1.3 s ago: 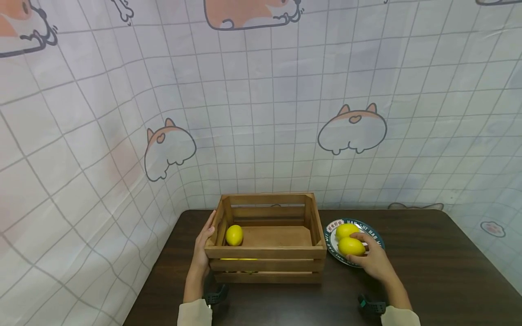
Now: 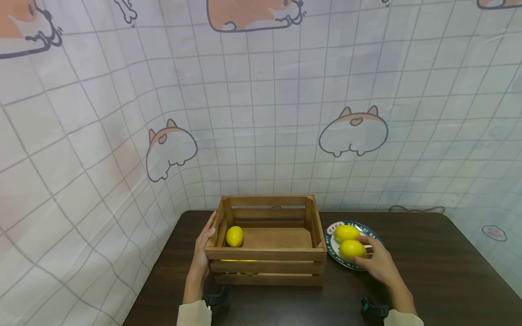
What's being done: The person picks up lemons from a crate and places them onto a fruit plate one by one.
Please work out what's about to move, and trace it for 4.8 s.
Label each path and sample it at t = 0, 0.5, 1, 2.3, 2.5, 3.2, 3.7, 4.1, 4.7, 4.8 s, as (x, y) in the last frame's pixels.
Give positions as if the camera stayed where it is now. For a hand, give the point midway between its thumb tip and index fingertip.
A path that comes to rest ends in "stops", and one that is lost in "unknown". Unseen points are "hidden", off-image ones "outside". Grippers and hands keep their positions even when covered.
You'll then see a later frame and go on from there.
right hand: (349, 244) (352, 241) (348, 230) (305, 225) (294, 222) (259, 216) (245, 215) (241, 216) (244, 213) (245, 214)

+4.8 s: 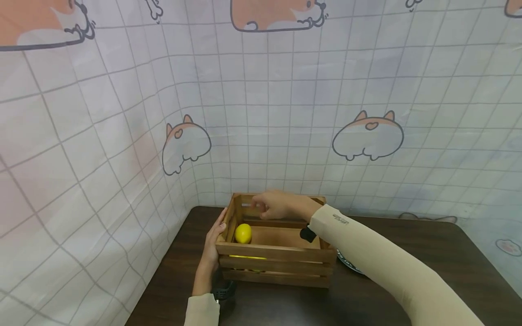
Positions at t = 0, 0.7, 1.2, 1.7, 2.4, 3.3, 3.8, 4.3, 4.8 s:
yellow lemon: (243, 234) (243, 234) (243, 234) (243, 234) (251, 236) (251, 231) (250, 222) (258, 212) (270, 210)
right hand: (255, 212) (254, 224) (250, 222) (244, 229) (251, 236) (249, 229) (248, 223) (252, 212) (263, 211)

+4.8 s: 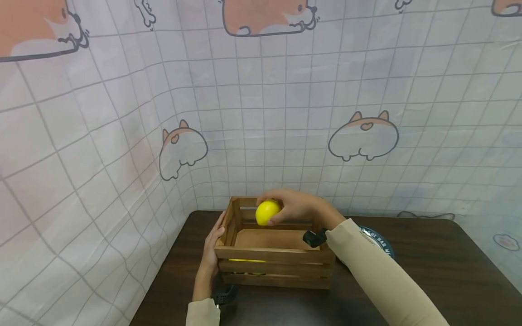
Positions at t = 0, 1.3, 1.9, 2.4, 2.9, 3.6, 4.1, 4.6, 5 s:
yellow lemon: (268, 213) (312, 221) (341, 226) (356, 232) (363, 234) (371, 239) (379, 242) (388, 247) (390, 250)
right hand: (261, 214) (304, 219) (334, 221) (347, 226) (353, 228) (362, 231) (369, 234) (377, 239) (380, 242)

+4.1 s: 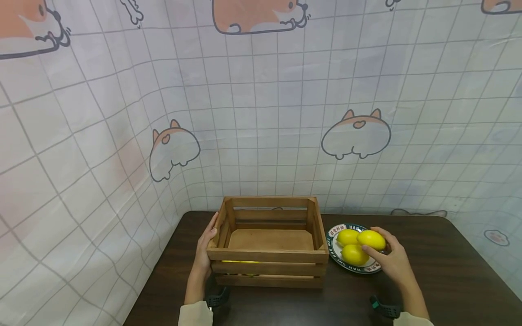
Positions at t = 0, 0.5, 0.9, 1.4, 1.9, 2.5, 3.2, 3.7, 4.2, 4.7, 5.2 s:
yellow lemon: (371, 241) (380, 245) (383, 248) (378, 248) stops
right hand: (362, 232) (371, 237) (373, 240) (370, 240) (369, 240) (369, 240) (371, 233) (353, 224) (324, 219) (291, 217) (268, 215)

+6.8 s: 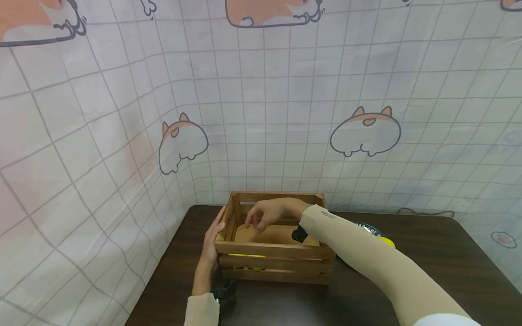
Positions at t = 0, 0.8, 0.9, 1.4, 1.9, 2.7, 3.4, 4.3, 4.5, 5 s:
yellow lemon: (257, 256) (257, 256) (257, 256) (257, 256) (256, 255) (261, 253) (269, 237) (268, 220) (272, 218) (288, 213)
right hand: (251, 228) (254, 240) (254, 242) (254, 248) (259, 250) (262, 251) (266, 238) (265, 221) (268, 218) (282, 213)

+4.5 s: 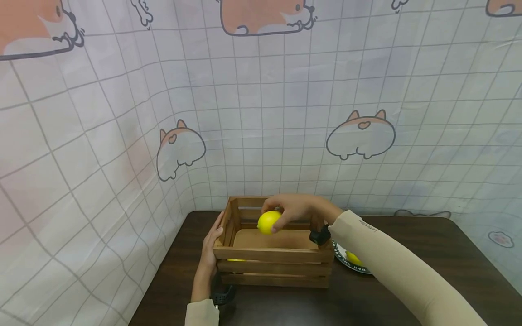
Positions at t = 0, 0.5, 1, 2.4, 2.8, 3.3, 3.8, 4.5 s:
yellow lemon: (270, 223) (286, 217) (309, 215) (354, 248) (353, 258) (360, 265) (364, 265) (361, 259)
right hand: (266, 223) (281, 217) (302, 214) (346, 242) (345, 253) (350, 258) (355, 260) (351, 253)

